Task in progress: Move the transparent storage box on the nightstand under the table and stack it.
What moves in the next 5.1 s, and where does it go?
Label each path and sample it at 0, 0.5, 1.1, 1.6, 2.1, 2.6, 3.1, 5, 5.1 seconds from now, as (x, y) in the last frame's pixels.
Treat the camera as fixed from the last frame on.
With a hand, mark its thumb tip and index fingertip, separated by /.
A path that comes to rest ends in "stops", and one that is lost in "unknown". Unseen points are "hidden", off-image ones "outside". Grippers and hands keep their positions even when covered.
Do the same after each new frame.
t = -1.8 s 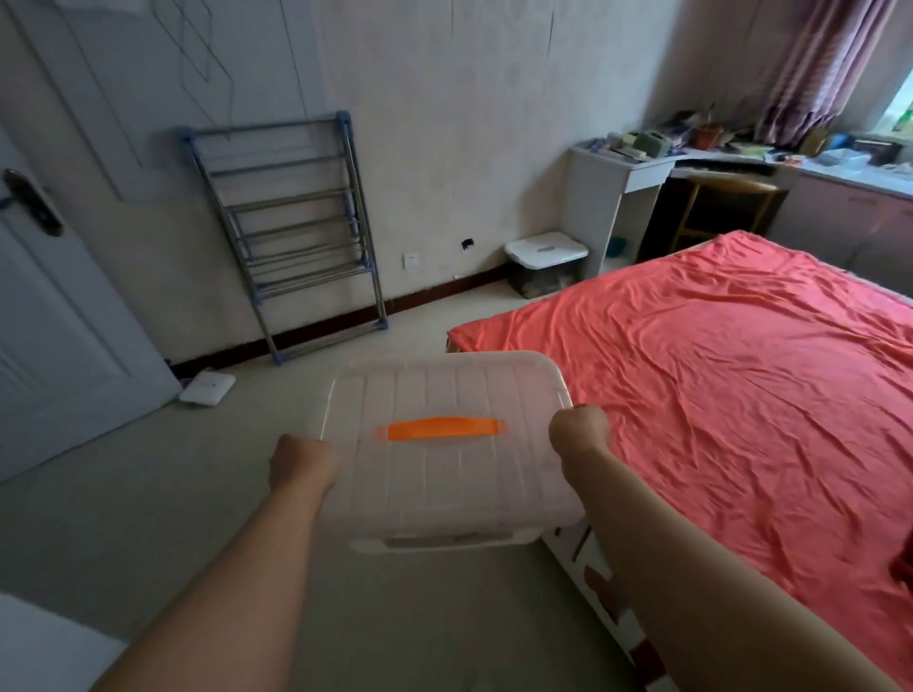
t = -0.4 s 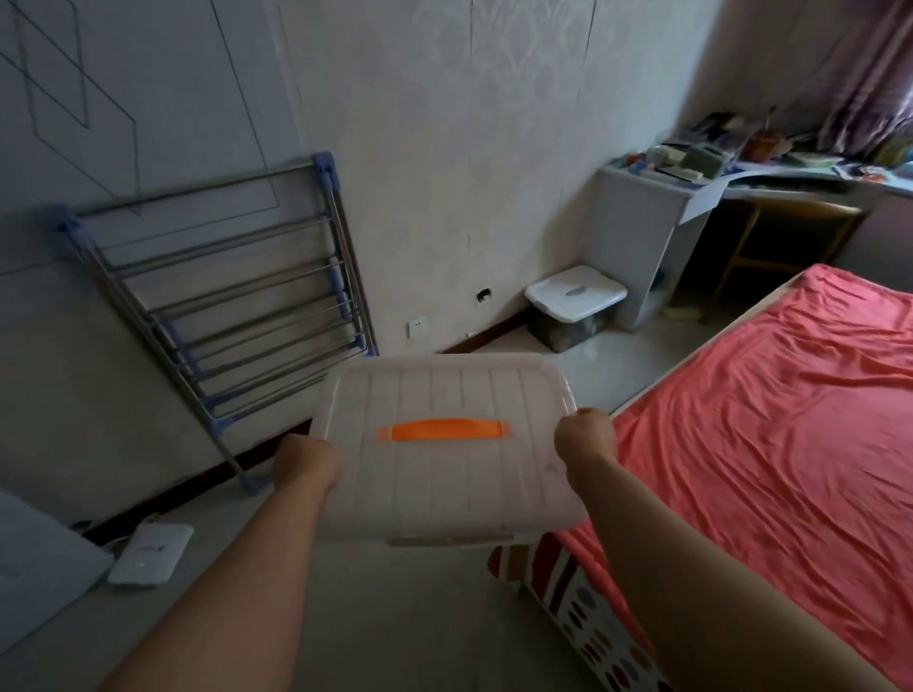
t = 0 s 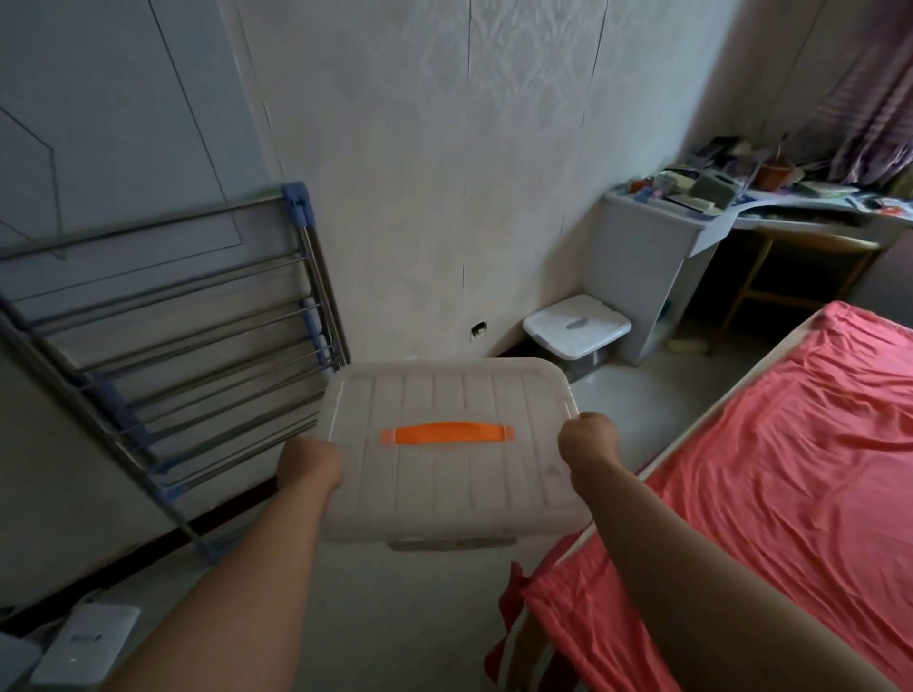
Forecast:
transparent storage box with orange handle: (448, 449) (451, 340) (466, 276) (527, 248) (562, 230) (578, 208) (599, 211) (586, 294) (587, 292)
left hand: (320, 456)/(308, 462) (359, 344)/(352, 350) (402, 266)/(395, 278) (467, 240)/(460, 252) (506, 226)/(498, 237) (528, 204)/(520, 215) (551, 207)/(543, 218) unknown
right hand: (574, 437)/(562, 430) (548, 340)/(541, 338) (543, 292)/(539, 290) (596, 263)/(595, 268) (620, 240)/(621, 249) (633, 218)/(632, 228) (653, 221)/(648, 228) (615, 285)/(616, 282) (615, 286)/(616, 283)

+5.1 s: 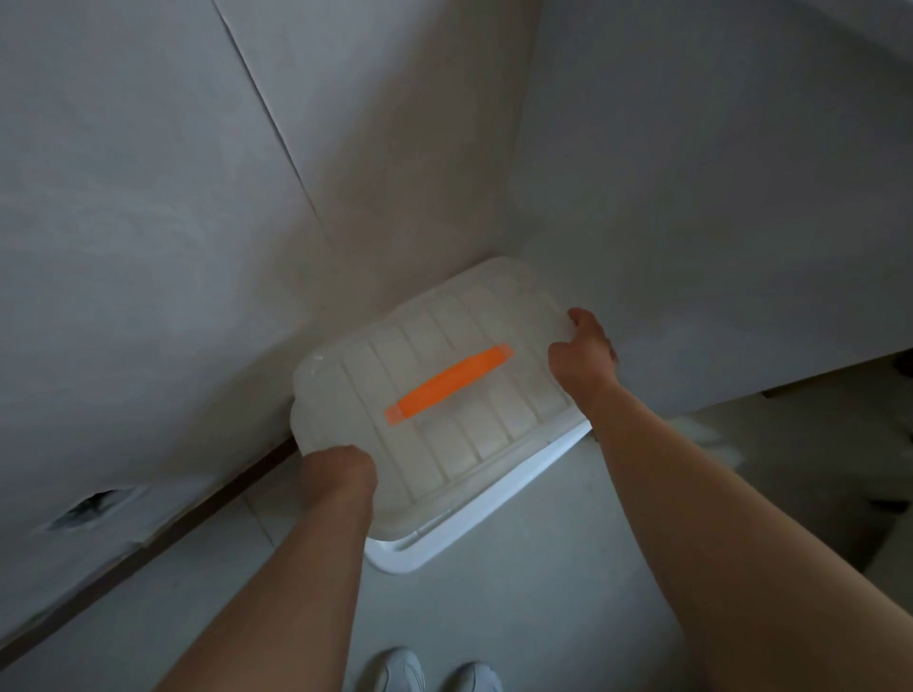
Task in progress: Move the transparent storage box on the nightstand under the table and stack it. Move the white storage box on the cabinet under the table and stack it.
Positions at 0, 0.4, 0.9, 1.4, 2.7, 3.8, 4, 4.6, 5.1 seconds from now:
transparent storage box with orange handle: (449, 394) (456, 386) (464, 379) (470, 413) (470, 413) (470, 413) hidden hidden hidden
left hand: (345, 452)/(336, 454) (336, 437)/(327, 470) (345, 429)/(339, 461) (352, 394)/(328, 395) unknown
right hand: (561, 350)/(572, 313) (560, 339)/(572, 303) (563, 334)/(577, 298) (581, 326)/(595, 300) unknown

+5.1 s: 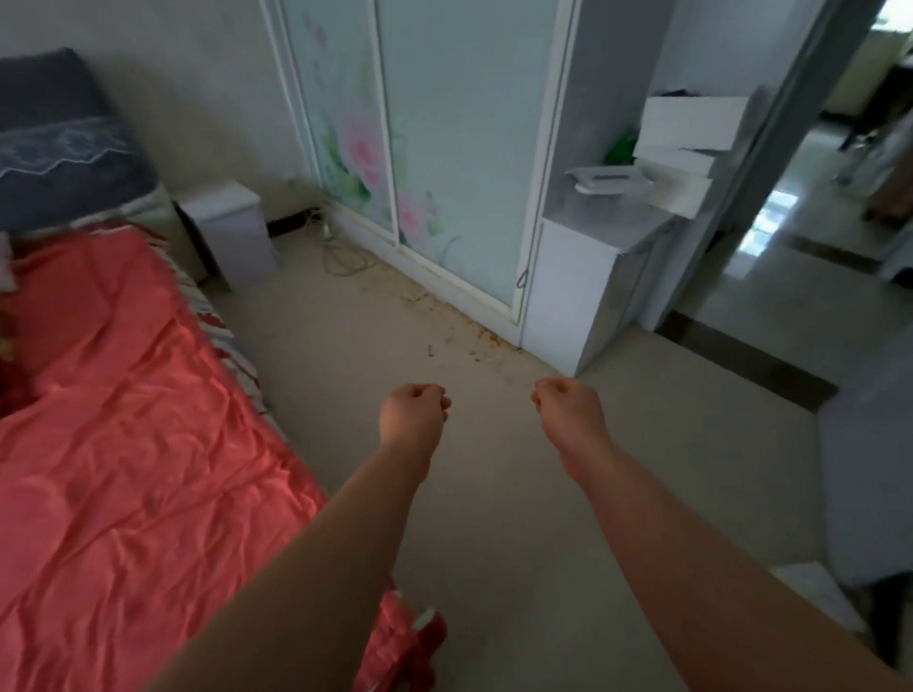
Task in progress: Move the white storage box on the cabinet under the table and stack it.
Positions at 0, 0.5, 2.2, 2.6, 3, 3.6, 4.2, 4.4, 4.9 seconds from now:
white storage box with grey handle and latches: (609, 187) (609, 187) (609, 187) (609, 187) (611, 187) (606, 194) (594, 193) (586, 200) (573, 227)
left hand: (433, 390)/(446, 391) (571, 286)/(582, 290) (626, 164)/(615, 164) (603, 170)/(595, 182) (589, 175)/(576, 182) (587, 184)/(572, 192) (589, 192)/(575, 205) (589, 203)/(577, 218) (603, 238)/(593, 256)
right hand: (546, 382)/(530, 389) (671, 293)/(666, 301) (689, 154)/(680, 163) (668, 166)/(666, 170) (655, 173)/(661, 174) (653, 178)/(652, 180) (639, 168)/(632, 170) (627, 169)/(619, 172) (597, 184)/(582, 189)

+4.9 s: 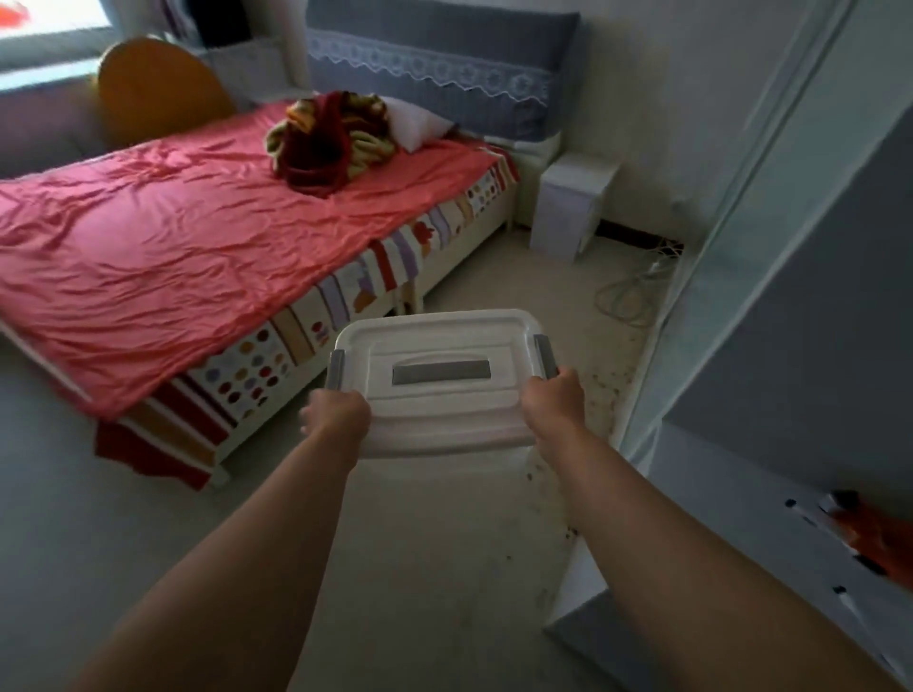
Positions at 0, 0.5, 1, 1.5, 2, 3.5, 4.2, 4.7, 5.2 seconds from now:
white storage box with grey handle and latches: (441, 384) (187, 384) outside outside outside outside outside outside outside
left hand: (347, 398)/(332, 402) (62, 434)/(58, 440) outside outside outside outside outside outside outside
right hand: (536, 382)/(547, 375) (284, 351)/(303, 343) (37, 354)/(82, 344) outside outside outside outside outside outside

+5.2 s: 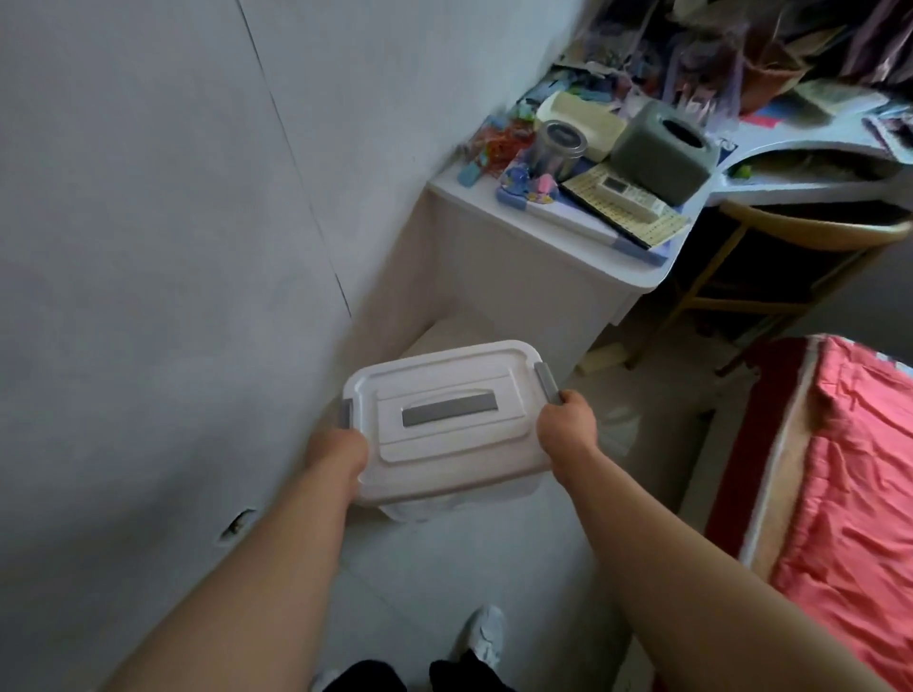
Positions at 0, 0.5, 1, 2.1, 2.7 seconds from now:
white storage box with grey handle and latches: (449, 419) (448, 382) (437, 359) (444, 359) (445, 360)
left hand: (352, 447)/(350, 443) (371, 418)/(365, 421) (375, 401)/(370, 403) (393, 408)/(391, 430) (396, 410)/(392, 424)
right hand: (556, 416)/(555, 394) (532, 370)/(524, 352) (508, 338)/(501, 325) (498, 328)/(487, 313) (505, 335)/(494, 315)

